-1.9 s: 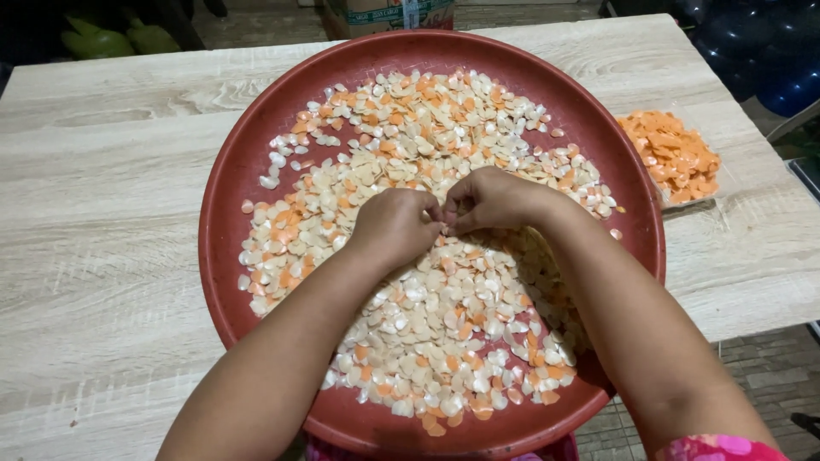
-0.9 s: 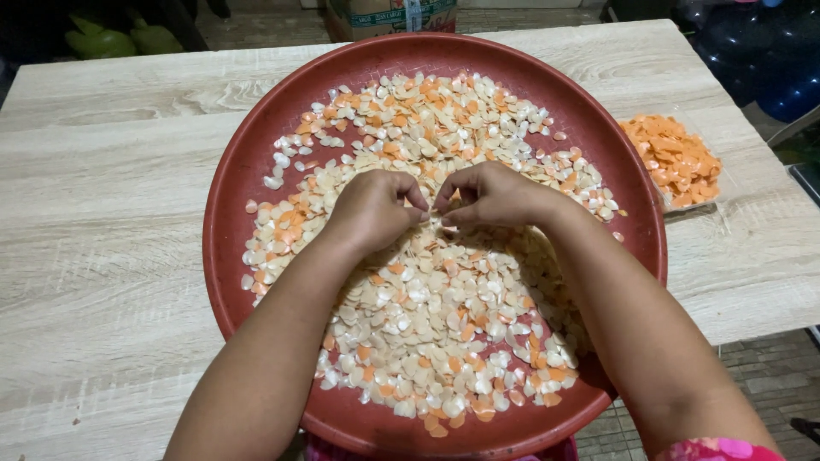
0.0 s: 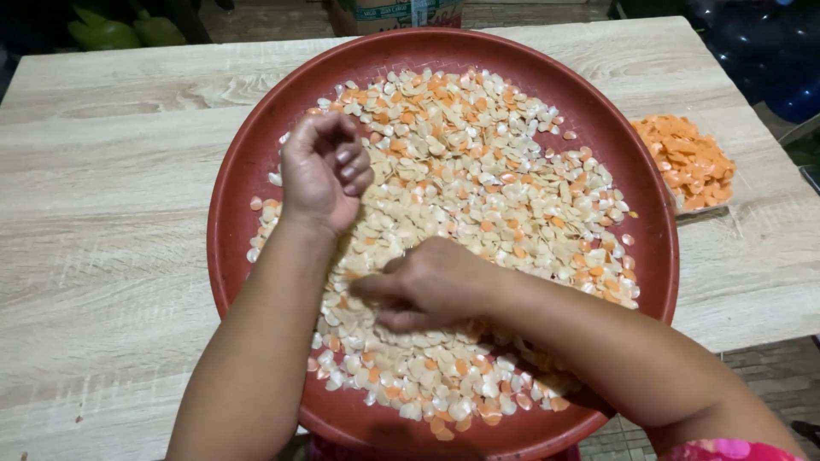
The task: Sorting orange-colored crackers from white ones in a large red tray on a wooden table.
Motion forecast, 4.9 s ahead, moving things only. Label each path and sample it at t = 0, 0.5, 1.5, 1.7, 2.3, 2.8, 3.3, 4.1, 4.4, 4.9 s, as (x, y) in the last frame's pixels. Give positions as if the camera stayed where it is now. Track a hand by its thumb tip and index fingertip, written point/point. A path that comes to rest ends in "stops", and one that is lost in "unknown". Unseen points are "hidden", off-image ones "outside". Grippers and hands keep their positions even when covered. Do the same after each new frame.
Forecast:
left hand: (334, 114)/(345, 131) (340, 114)/(354, 132) (377, 222)/(373, 216) (398, 173)/(400, 167) (347, 119)/(356, 130) (400, 157)/(400, 161) (405, 202)/(405, 199) (411, 193)/(412, 191) (352, 135)/(359, 141) (417, 210)/(421, 204)
right hand: (373, 315)/(365, 302) (465, 191)/(462, 163) (445, 242)/(445, 236) (473, 177)/(459, 170) (447, 173)/(444, 149) (451, 247)/(448, 247) (449, 211)/(440, 204) (438, 203)/(433, 191) (429, 214)/(428, 210) (433, 219)/(430, 213)

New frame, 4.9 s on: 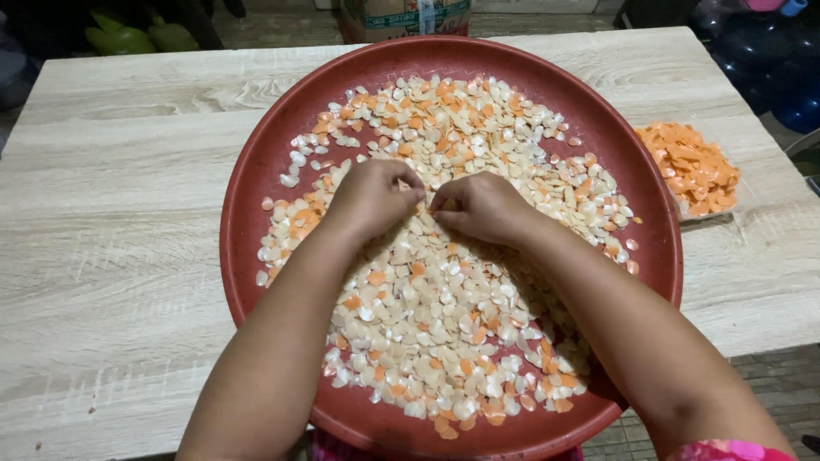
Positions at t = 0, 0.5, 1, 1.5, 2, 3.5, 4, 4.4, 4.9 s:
handful of orange crackers: hidden hidden hidden hidden hidden hidden hidden (393, 189) (373, 179)
left hand: (422, 212)/(426, 206) (419, 217)/(424, 210) (421, 217)/(419, 214) (416, 162)/(402, 167) (420, 174)/(419, 176) (434, 212)/(435, 212) (436, 202)/(437, 207) (410, 156)/(410, 166) (379, 136)/(397, 145)
right hand: (437, 221)/(435, 216) (491, 155)/(472, 152) (461, 264)/(452, 251) (458, 242)/(464, 241) (446, 237)/(447, 235) (451, 245)/(451, 245) (467, 184)/(462, 187) (466, 186)/(460, 184) (422, 249)/(413, 246)

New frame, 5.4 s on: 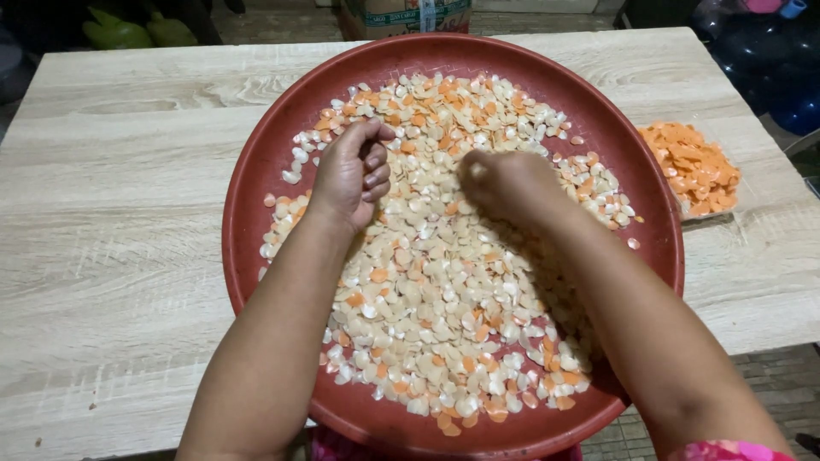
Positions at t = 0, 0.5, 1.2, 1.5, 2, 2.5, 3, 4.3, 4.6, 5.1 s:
handful of orange crackers: hidden hidden hidden hidden hidden hidden hidden (402, 184) (396, 185) (414, 201)
handful of orange crackers: hidden hidden (533, 149) hidden hidden hidden hidden hidden hidden (439, 228)
left hand: (375, 119)/(388, 135) (379, 123)/(391, 139) (383, 125)/(397, 141) (388, 128)/(401, 145) (391, 127)/(403, 143) (392, 128)/(404, 145) (437, 171)/(439, 174) (427, 162)/(411, 168) (406, 151)/(400, 160) (384, 136)/(408, 170)
right hand: (464, 192)/(463, 171) (450, 213)/(444, 200) (522, 129)/(515, 124) (468, 188)/(460, 175) (472, 197)/(467, 190) (449, 222)/(441, 210) (490, 150)/(481, 150) (486, 212)/(487, 203) (492, 159)/(492, 155) (447, 165)/(416, 208)

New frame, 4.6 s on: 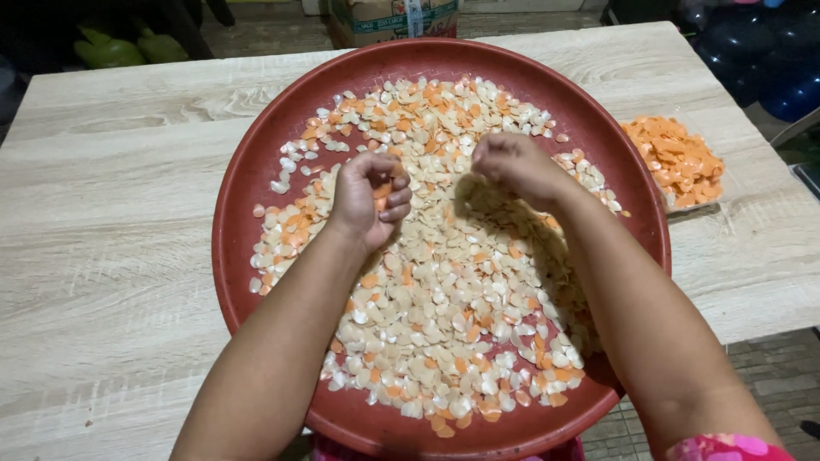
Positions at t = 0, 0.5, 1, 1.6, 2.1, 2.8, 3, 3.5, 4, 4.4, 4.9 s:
handful of orange crackers: (382, 192) (399, 208) (446, 203) hidden hidden hidden hidden hidden hidden hidden hidden
left hand: (390, 159)/(385, 167) (366, 145)/(391, 177) (425, 176)/(435, 166) (366, 148)/(411, 161) (367, 146)/(409, 162) (412, 166)/(424, 169) (409, 170)/(406, 161) (415, 190)/(396, 167) (398, 189)/(394, 178) (380, 181)/(382, 168) (432, 221)/(440, 208)
right hand: (477, 162)/(477, 159) (431, 170)/(402, 214) (441, 166)/(422, 191) outside/(792, 147) (816, 132)/(758, 129) (705, 88)/(689, 94) (547, 126)/(558, 106) (448, 195)/(449, 180) (402, 140)/(420, 113) (449, 252)/(428, 235) (527, 188)/(516, 179)

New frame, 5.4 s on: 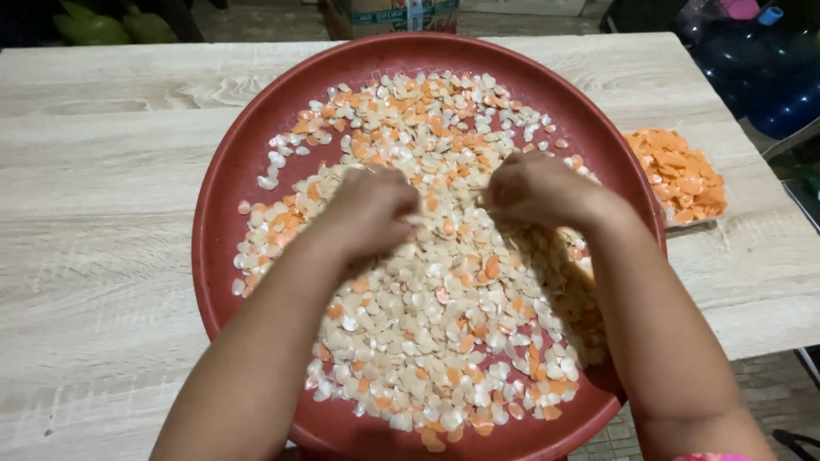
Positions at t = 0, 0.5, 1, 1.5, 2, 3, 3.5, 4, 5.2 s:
left hand: (405, 237)/(410, 227) (414, 233)/(410, 230) (421, 225)/(422, 223) (426, 190)/(429, 189) (430, 208)/(427, 206) (380, 147)/(384, 155) (401, 183)/(396, 181) (402, 178)/(398, 180) (417, 175)/(416, 176)
right hand: (504, 231)/(494, 207) (451, 240)/(448, 232) (484, 200)/(477, 199) (470, 245)/(469, 235) (491, 177)/(484, 176) (436, 216)/(433, 208) (448, 196)/(445, 193) (450, 203)/(450, 197) (509, 284)/(496, 265)

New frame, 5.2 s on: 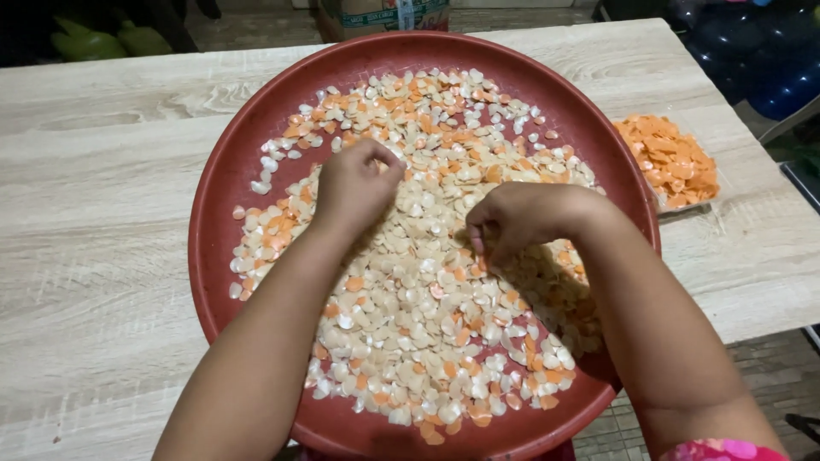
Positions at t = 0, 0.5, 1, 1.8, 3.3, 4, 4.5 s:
small bunch of orange crackers: hidden hidden hidden (519, 147) (574, 128) hidden hidden
left hand: (400, 171)/(400, 172) (353, 149)/(362, 143) (455, 247)/(458, 240) (466, 251)/(464, 248) (408, 157)/(399, 172) (327, 173)/(321, 180) (405, 225)/(408, 227)
right hand: (496, 275)/(484, 257) (484, 201)/(485, 190) (470, 219)/(473, 213) (532, 123)/(502, 130) (554, 102)/(562, 114) (480, 154)/(486, 157) (441, 225)/(445, 230)

